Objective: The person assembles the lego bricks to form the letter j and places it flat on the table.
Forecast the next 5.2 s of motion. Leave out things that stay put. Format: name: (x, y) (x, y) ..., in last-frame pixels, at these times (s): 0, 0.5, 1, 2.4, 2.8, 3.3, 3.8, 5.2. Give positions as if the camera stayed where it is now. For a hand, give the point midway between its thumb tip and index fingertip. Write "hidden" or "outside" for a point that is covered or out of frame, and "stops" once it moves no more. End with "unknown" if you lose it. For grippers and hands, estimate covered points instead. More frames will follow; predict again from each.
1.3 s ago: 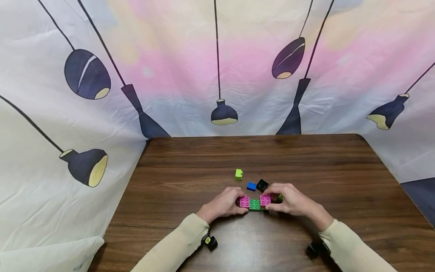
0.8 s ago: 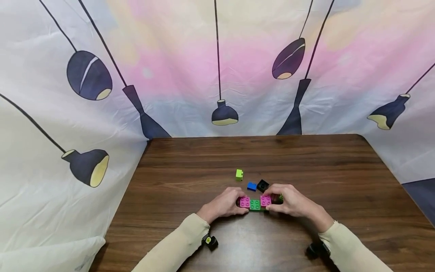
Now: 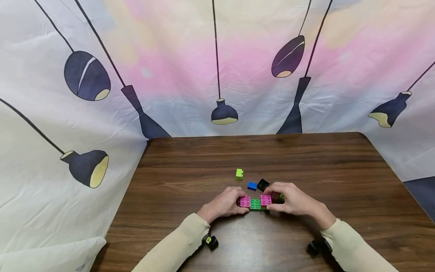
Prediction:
lime green square brick: (282, 197) (282, 197) (282, 197) (285, 194) (285, 194) (284, 194) (283, 191) (272, 190)
right hand: (260, 201) (265, 192) (272, 188) (279, 194) (280, 196) (279, 196) (278, 194) (266, 193)

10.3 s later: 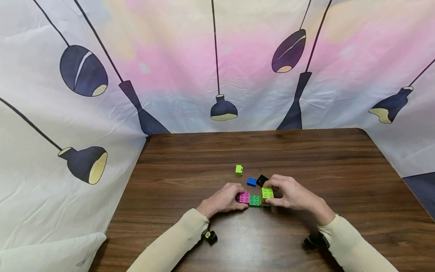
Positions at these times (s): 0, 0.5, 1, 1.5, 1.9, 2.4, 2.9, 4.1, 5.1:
right hand: (259, 196) (260, 197) (258, 197) (258, 198) (258, 199) (258, 200) (257, 199) (252, 173) (252, 178)

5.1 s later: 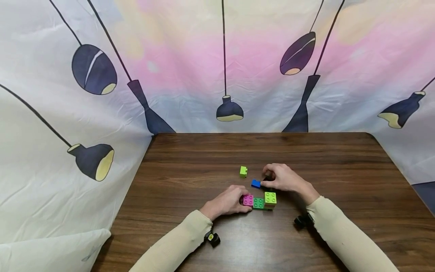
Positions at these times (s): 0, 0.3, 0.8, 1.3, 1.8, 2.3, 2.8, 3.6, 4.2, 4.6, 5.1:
right hand: (257, 180) (256, 183) (257, 185) (258, 184) (261, 183) (262, 182) (265, 182) (268, 186) (268, 185) (268, 182) (270, 180)

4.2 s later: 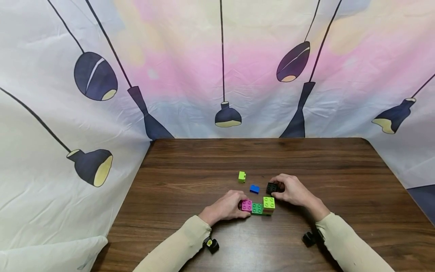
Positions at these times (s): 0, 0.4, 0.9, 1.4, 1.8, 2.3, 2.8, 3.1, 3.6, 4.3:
black square brick: (273, 188) (273, 186) (275, 182) (274, 182) (273, 184) (270, 190) (270, 195) (269, 197) (269, 199) (270, 200)
right hand: (266, 190) (267, 187) (268, 184) (268, 184) (267, 187) (266, 192) (264, 197) (263, 199) (263, 201) (264, 203)

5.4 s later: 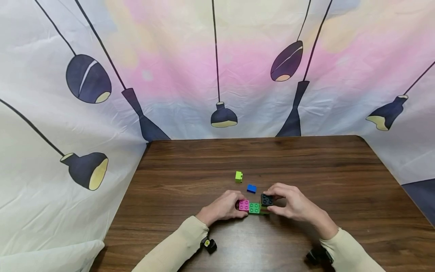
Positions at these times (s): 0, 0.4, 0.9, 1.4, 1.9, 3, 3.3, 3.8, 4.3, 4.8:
black square brick: (266, 200) (267, 200) (268, 201) (268, 200) (268, 201) (269, 200) (269, 200) (287, 216) (307, 234) (307, 234)

